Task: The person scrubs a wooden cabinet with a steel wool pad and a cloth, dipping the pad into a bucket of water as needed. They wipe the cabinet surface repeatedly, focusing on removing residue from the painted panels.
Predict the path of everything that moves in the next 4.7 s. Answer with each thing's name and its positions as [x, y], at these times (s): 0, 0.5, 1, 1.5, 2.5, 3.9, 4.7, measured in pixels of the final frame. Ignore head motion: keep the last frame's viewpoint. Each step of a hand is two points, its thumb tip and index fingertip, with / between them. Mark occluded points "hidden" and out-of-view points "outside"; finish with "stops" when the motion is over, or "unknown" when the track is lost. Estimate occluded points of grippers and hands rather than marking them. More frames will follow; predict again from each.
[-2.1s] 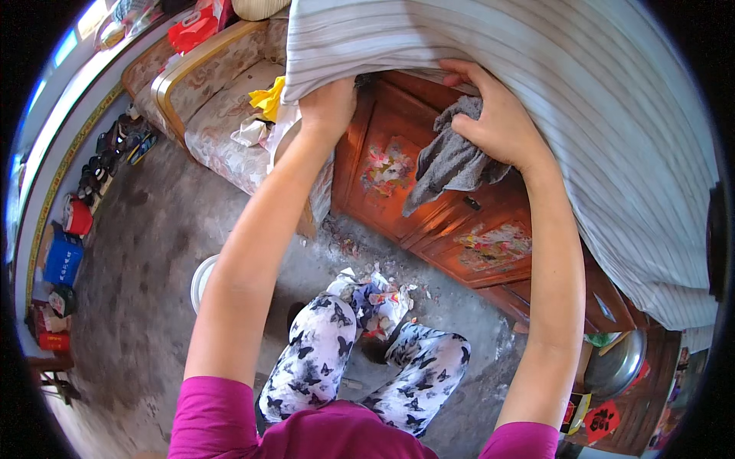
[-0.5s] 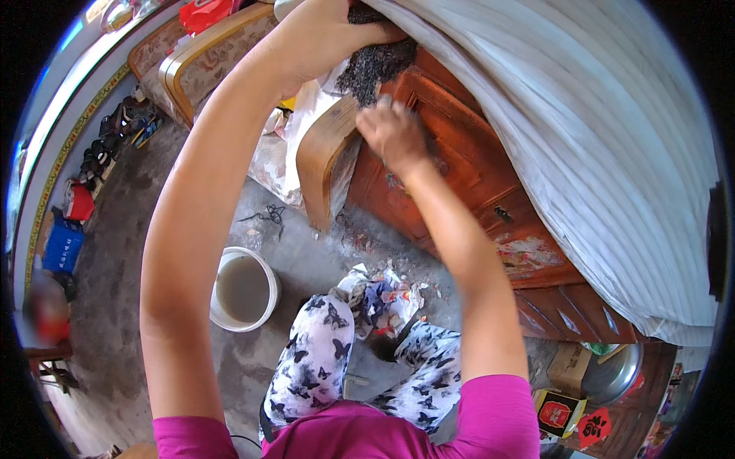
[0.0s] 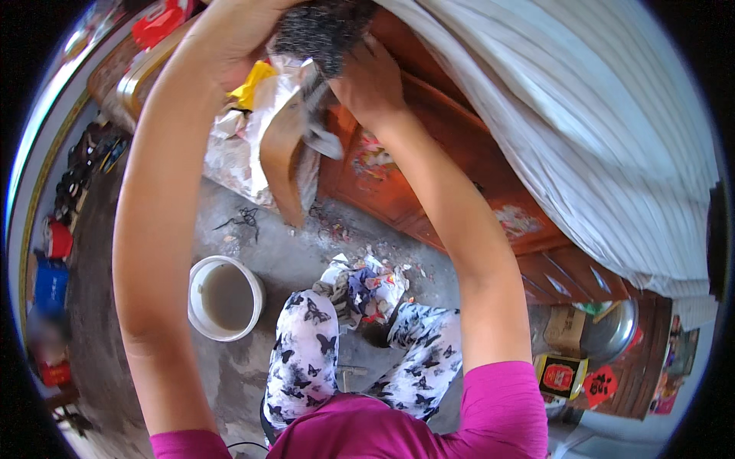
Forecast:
steel wool pad: [322, 32] [360, 55] [408, 55] [363, 131] [395, 162] [390, 173] [369, 175]
gray cleaning rag: [322, 120] [454, 170] [411, 150] [405, 213] [427, 238] stops
striped white cover sheet: [574, 115] [585, 135] [589, 142] [549, 126] [511, 129] stops
left hand: outside [385, 20]/[398, 7] [424, 26]/[436, 26] [376, 110]/[366, 101] [394, 156]/[384, 144] [390, 175]/[392, 161] [359, 178]/[363, 163]
right hand: [329, 73]/[323, 57] [498, 151]/[493, 122] [440, 113]/[430, 96] [386, 209]/[374, 199] [436, 228]/[437, 214] [430, 229]/[430, 215] [431, 232]/[429, 218]

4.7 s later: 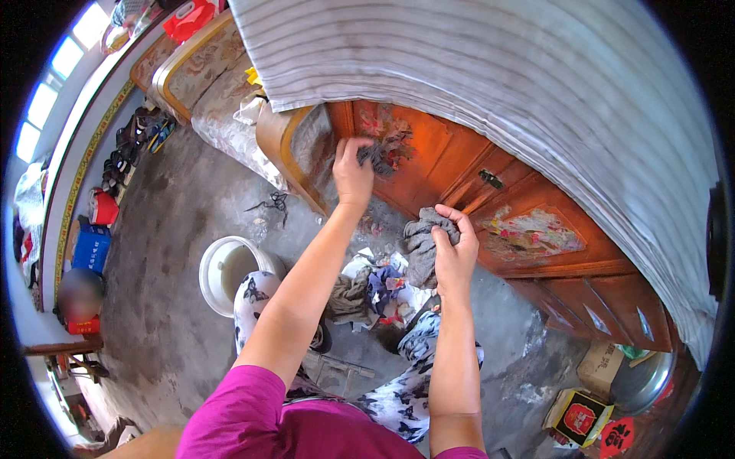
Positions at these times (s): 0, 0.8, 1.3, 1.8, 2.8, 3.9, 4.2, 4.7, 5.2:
steel wool pad: [376, 158] [370, 175] [370, 167] [348, 149] [370, 136] [397, 138] [385, 171] [385, 208] [397, 277]
gray cleaning rag: [427, 243] [420, 244] [419, 245] [418, 245] [421, 248] [422, 250] [424, 247] [426, 241] [411, 232]
left hand: [365, 162]/[367, 144] [369, 134]/[376, 148] [372, 133]/[378, 145] [361, 135]/[351, 137] [358, 138]/[346, 121] [393, 143]/[399, 124] [379, 184]/[388, 149] [394, 205]/[397, 178] [428, 240]/[416, 242]
right hand: [437, 230]/[437, 212] [430, 231]/[429, 213] [428, 231]/[427, 214] [429, 231]/[428, 213] [429, 232]/[431, 213] [433, 234]/[433, 217] [434, 235]/[434, 218] [435, 229]/[440, 213] [447, 245]/[448, 235]

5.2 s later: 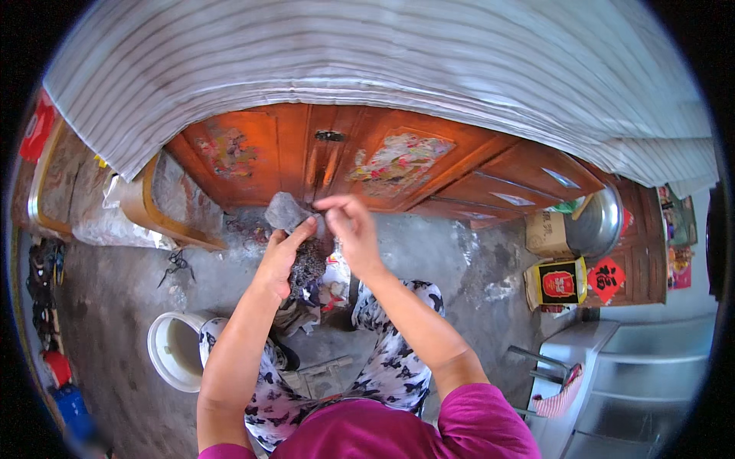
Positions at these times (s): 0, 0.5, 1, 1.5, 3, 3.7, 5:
steel wool pad: [305, 264] [300, 242] [297, 243] [296, 243] [284, 243] [277, 242] [270, 249]
gray cleaning rag: [294, 218] [281, 204] [277, 203] [278, 203] [266, 204] [257, 205] [248, 209]
left hand: [311, 217]/[305, 224] [293, 197]/[297, 202] [288, 195]/[296, 201] [288, 195]/[295, 201] [273, 196]/[287, 202] [264, 198]/[279, 203] [255, 203]/[273, 207]
right hand: [330, 211]/[327, 202] [429, 154]/[445, 152] [433, 144]/[446, 152] [432, 141]/[447, 151] [432, 145]/[447, 149] [440, 143]/[444, 149] [401, 151]/[412, 157]

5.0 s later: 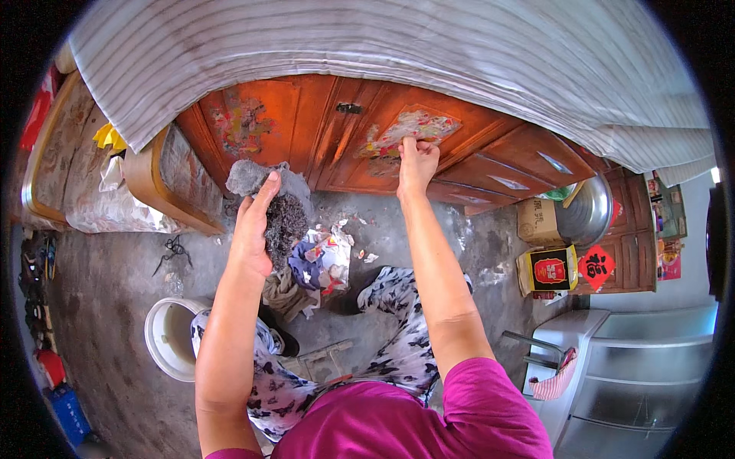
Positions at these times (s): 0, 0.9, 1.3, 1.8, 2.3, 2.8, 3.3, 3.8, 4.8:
steel wool pad: [284, 223] [284, 226] [287, 226] [289, 227] [289, 227] [287, 225] [301, 218] [369, 147] [379, 136]
left hand: [271, 175]/[287, 180] [270, 178]/[282, 184] [277, 176]/[280, 185] [279, 176]/[285, 186] [277, 177]/[286, 186] [274, 175]/[284, 185] [263, 181]/[282, 188] [257, 178]/[269, 185] [256, 176]/[271, 185]
right hand: [407, 134]/[417, 141] [371, 144]/[367, 149] [376, 145]/[368, 154] [376, 147]/[372, 160] [368, 152]/[374, 161] [370, 154]/[379, 161] [305, 222]/[304, 196] [373, 143]/[372, 138] [386, 133]/[380, 128]

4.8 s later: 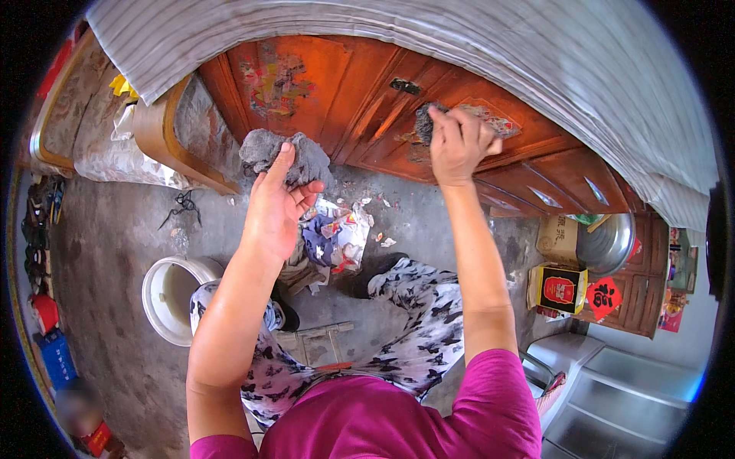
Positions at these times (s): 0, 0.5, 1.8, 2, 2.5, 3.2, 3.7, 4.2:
steel wool pad: [428, 122] [404, 145] [426, 142] [445, 131] [425, 147] [364, 93] [321, 79] [305, 67]
gray cleaning rag: [285, 158] [291, 153] [292, 158] [297, 154] [303, 155] [255, 165] [231, 167] [225, 167]
left hand: [285, 143]/[300, 155] [293, 138]/[306, 150] [296, 146]/[301, 158] [299, 144]/[307, 155] [307, 142]/[312, 155] [257, 151]/[268, 162] [230, 156]/[249, 164] [225, 158]/[240, 161]
right hand: [436, 119]/[431, 113] [409, 144]/[404, 142] [439, 138]/[431, 135] [448, 131]/[443, 129] [436, 147]/[429, 145] [368, 90]/[359, 85] [334, 69]/[317, 70] [321, 56]/[303, 54]

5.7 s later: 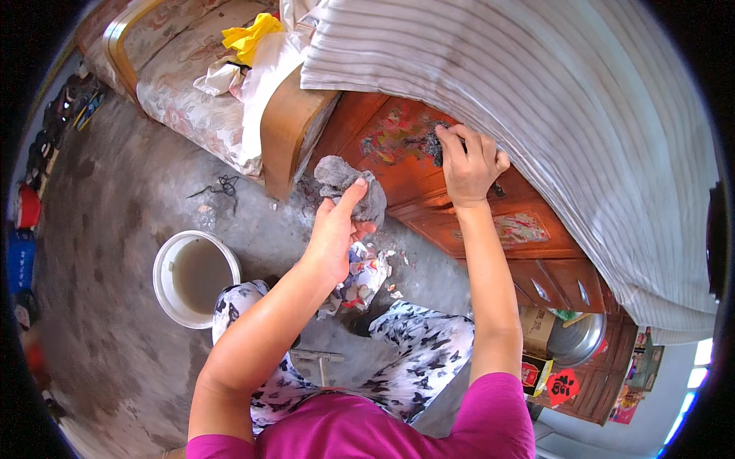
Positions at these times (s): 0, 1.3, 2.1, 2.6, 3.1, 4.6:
steel wool pad: [438, 145] [444, 162] [404, 143] [425, 146] [437, 144] [374, 148]
gray cleaning rag: [350, 187] [365, 189] [356, 189] [352, 184] stops
left hand: [359, 179]/[359, 191] [375, 181]/[368, 193] [368, 182]/[365, 194] [363, 179]/[360, 190] stops
right hand: [444, 134]/[440, 131] [449, 155]/[447, 150] [409, 140]/[407, 140] [435, 139]/[430, 134] [445, 137]/[444, 136] [382, 145]/[374, 141]

